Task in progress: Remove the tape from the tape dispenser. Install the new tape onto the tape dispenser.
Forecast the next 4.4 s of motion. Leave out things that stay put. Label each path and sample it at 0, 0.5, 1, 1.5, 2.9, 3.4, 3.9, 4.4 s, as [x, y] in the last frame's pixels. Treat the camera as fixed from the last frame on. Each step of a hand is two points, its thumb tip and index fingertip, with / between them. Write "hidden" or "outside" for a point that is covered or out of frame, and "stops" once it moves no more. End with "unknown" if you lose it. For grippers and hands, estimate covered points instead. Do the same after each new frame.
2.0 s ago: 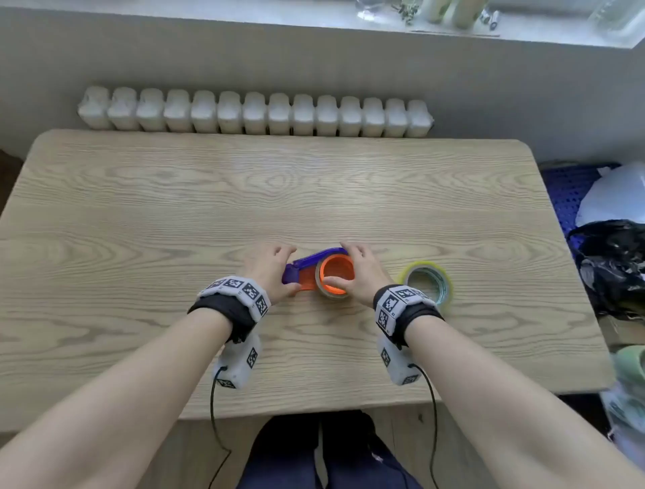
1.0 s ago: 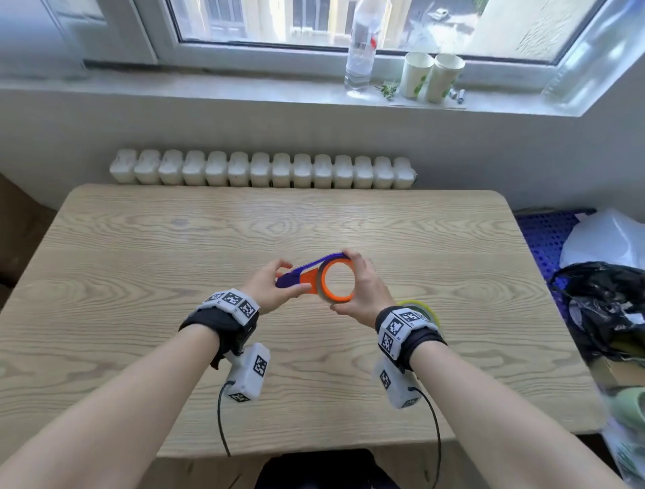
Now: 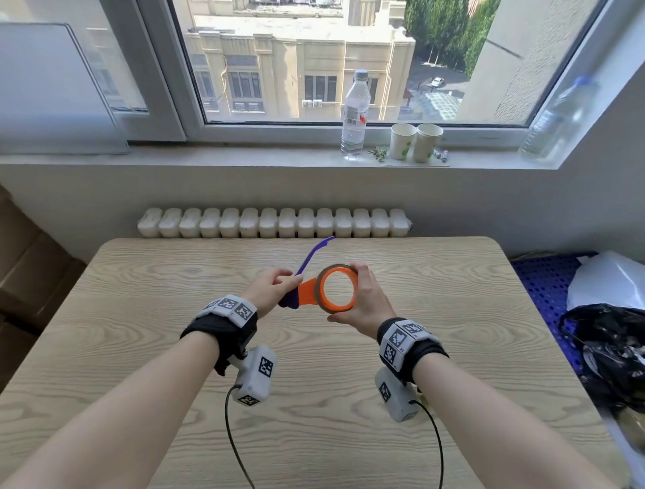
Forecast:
orange and purple tape dispenser: [315, 287] [306, 291] [278, 297] [285, 312] [342, 324] [343, 288] [335, 283] [335, 277]
nearly empty brown tape roll: [337, 288] [333, 282] [343, 322] [327, 349] [331, 354] stops
full yellow tape roll: [411, 361] [411, 361] [411, 361] [411, 361] [416, 315] [378, 275] [359, 275] [356, 268]
left hand: [301, 276]/[297, 275] [289, 281]/[288, 292] [262, 286]/[258, 309] [265, 305]/[266, 323] [324, 314]/[325, 320] [328, 282]/[328, 289] [319, 277]/[321, 289] [320, 274]/[322, 283]
right hand: [328, 318]/[349, 264] [321, 309]/[350, 261] [333, 347]/[357, 306] [324, 375]/[341, 330] [411, 341]/[405, 330] [377, 308]/[371, 293] [366, 311]/[354, 299] [368, 303]/[357, 290]

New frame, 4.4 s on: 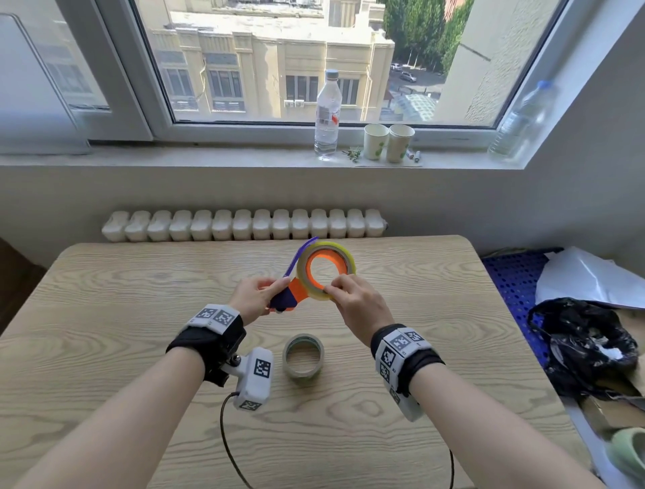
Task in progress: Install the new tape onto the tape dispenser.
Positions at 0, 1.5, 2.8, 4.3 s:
orange and purple tape dispenser: [304, 279] [299, 273] [298, 256] [297, 262]
full yellow tape roll: [326, 269] [316, 284] [298, 283] [294, 285]
left hand: [288, 276]/[291, 285] [269, 237]/[286, 256] [290, 261]/[302, 265] [284, 262]/[300, 267]
right hand: [338, 304]/[327, 292] [311, 308]/[327, 250] [302, 279]/[303, 272] [299, 288]/[297, 280]

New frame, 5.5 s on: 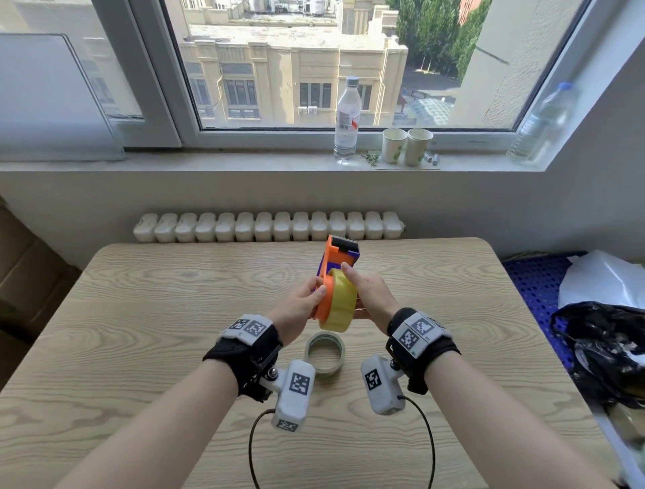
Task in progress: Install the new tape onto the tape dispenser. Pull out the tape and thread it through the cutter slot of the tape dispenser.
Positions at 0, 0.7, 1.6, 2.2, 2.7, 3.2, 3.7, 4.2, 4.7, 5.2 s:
orange and purple tape dispenser: [336, 274] [340, 276] [330, 267] [326, 267] [326, 271] [317, 279] [327, 299] [335, 311] [337, 306] [337, 315]
full yellow tape roll: [339, 299] [337, 302] [326, 290] [321, 291] [321, 293] [313, 298] [316, 309] [317, 320] [324, 320] [316, 327]
left hand: [326, 287]/[336, 287] [329, 284]/[343, 286] [340, 302]/[334, 277] [336, 304]/[331, 277] [337, 307]/[334, 282] [328, 304]/[326, 289] [333, 315]/[334, 308] [332, 320]/[332, 316] [338, 322]/[337, 324] [332, 321]/[331, 321]
right hand: [339, 265]/[332, 287] [343, 268]/[345, 272] [335, 271]/[334, 268] [327, 279]/[324, 267] [330, 275]/[333, 281] [325, 279]/[328, 279] [337, 274]/[337, 277] [345, 275]/[346, 278] [358, 285]/[360, 284] [371, 276]/[373, 277]

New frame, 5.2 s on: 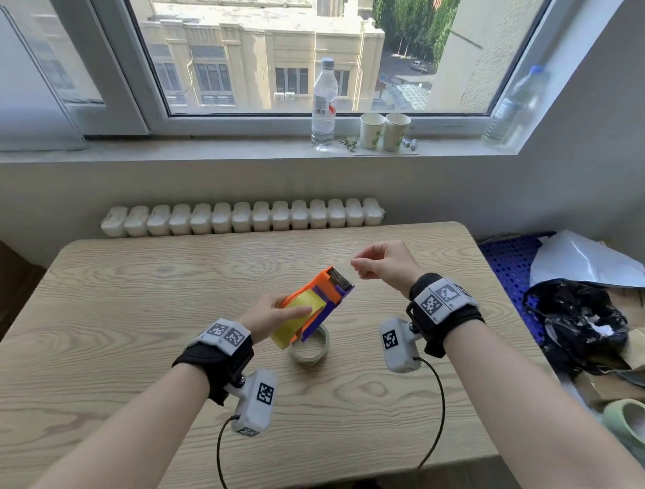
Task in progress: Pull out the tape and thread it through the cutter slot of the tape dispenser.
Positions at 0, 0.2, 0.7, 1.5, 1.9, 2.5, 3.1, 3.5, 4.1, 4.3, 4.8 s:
orange and purple tape dispenser: [319, 303] [319, 298] [321, 294] [323, 297] [322, 291] [321, 289] [319, 284] [324, 270] [326, 268] [328, 272] [336, 268]
full yellow tape roll: [298, 317] [298, 314] [298, 307] [300, 310] [299, 305] [301, 303] [298, 298] [305, 284] [307, 280] [309, 283] [318, 275]
left hand: [314, 310]/[314, 309] [314, 300]/[314, 307] [316, 293]/[312, 306] [318, 300]/[315, 303] [316, 295]/[315, 297] [319, 293]/[317, 297] [312, 283]/[309, 287] [316, 261]/[309, 272] [312, 247]/[312, 266] [312, 244]/[312, 261] [309, 267]/[308, 263]
right hand: [352, 263]/[355, 264] [353, 261]/[354, 262] [357, 256]/[358, 256] [359, 266]/[360, 266] [347, 258]/[358, 254] [342, 258]/[353, 255] [341, 276]/[339, 272] [331, 282]/[333, 276] [319, 283]/[325, 267] [321, 283]/[322, 270] [328, 277]/[335, 273]

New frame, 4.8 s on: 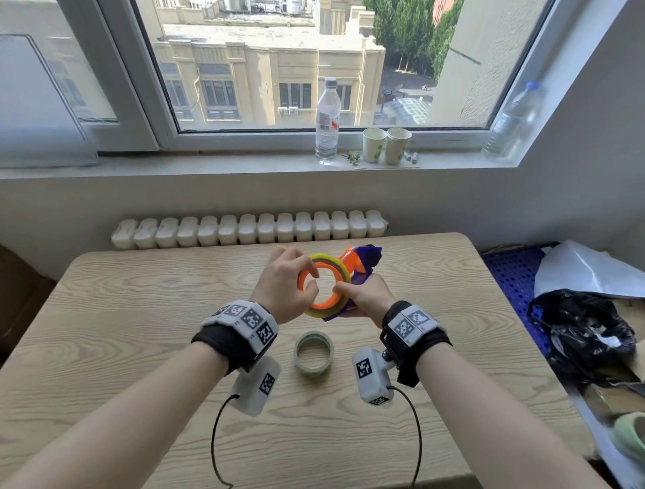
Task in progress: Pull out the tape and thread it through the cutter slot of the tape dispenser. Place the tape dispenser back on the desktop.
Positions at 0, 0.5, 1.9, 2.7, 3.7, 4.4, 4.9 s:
orange and purple tape dispenser: [340, 279] [344, 271] [313, 288] [308, 293] [306, 293] [303, 296] [299, 297]
left hand: [313, 277]/[313, 274] [336, 300]/[334, 290] [308, 296]/[312, 296] [306, 297]/[300, 303] [309, 286]/[296, 301] [306, 292]/[293, 304] [304, 290]/[288, 304]
right hand: [332, 288]/[339, 284] [333, 279]/[343, 285] [346, 252]/[347, 252] [353, 258]/[355, 256] [346, 263]/[348, 261] [343, 265]/[345, 266] [337, 273]/[337, 271]

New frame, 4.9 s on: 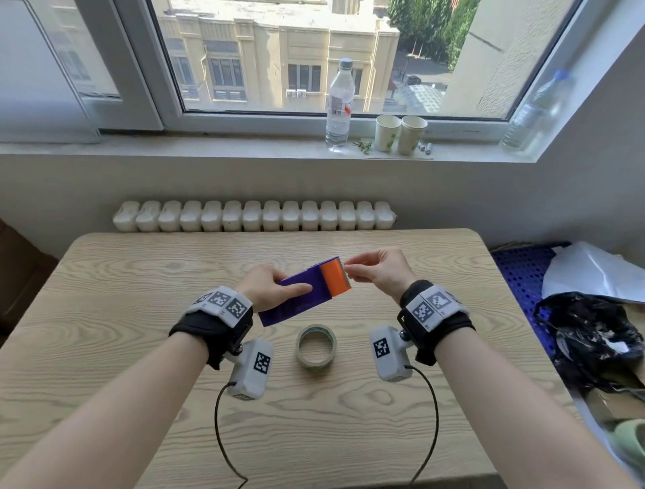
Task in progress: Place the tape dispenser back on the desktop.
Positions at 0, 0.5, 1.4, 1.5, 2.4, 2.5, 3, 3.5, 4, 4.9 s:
orange and purple tape dispenser: [304, 291] [303, 291] [301, 287] [302, 288] [311, 310] [309, 311] [300, 311] [295, 317] [281, 313] [298, 309]
full yellow tape roll: hidden hidden hidden hidden hidden hidden hidden hidden [262, 308] [279, 308]
left hand: [310, 285]/[293, 299] [308, 281]/[291, 298] [299, 278]/[288, 303] [299, 280]/[290, 301] [309, 301]/[306, 317] [307, 303]/[303, 319] [299, 305]/[293, 320] [293, 317]/[288, 325] [283, 321]/[272, 328] [304, 321]/[291, 324]
right hand: [345, 269]/[345, 266] [345, 263]/[341, 261] [355, 248]/[352, 245] [360, 248]/[357, 247] [368, 286]/[368, 281] [361, 289]/[364, 281] [355, 291]/[356, 274] [348, 285]/[349, 283] [334, 310]/[334, 305] [347, 346]/[348, 333]

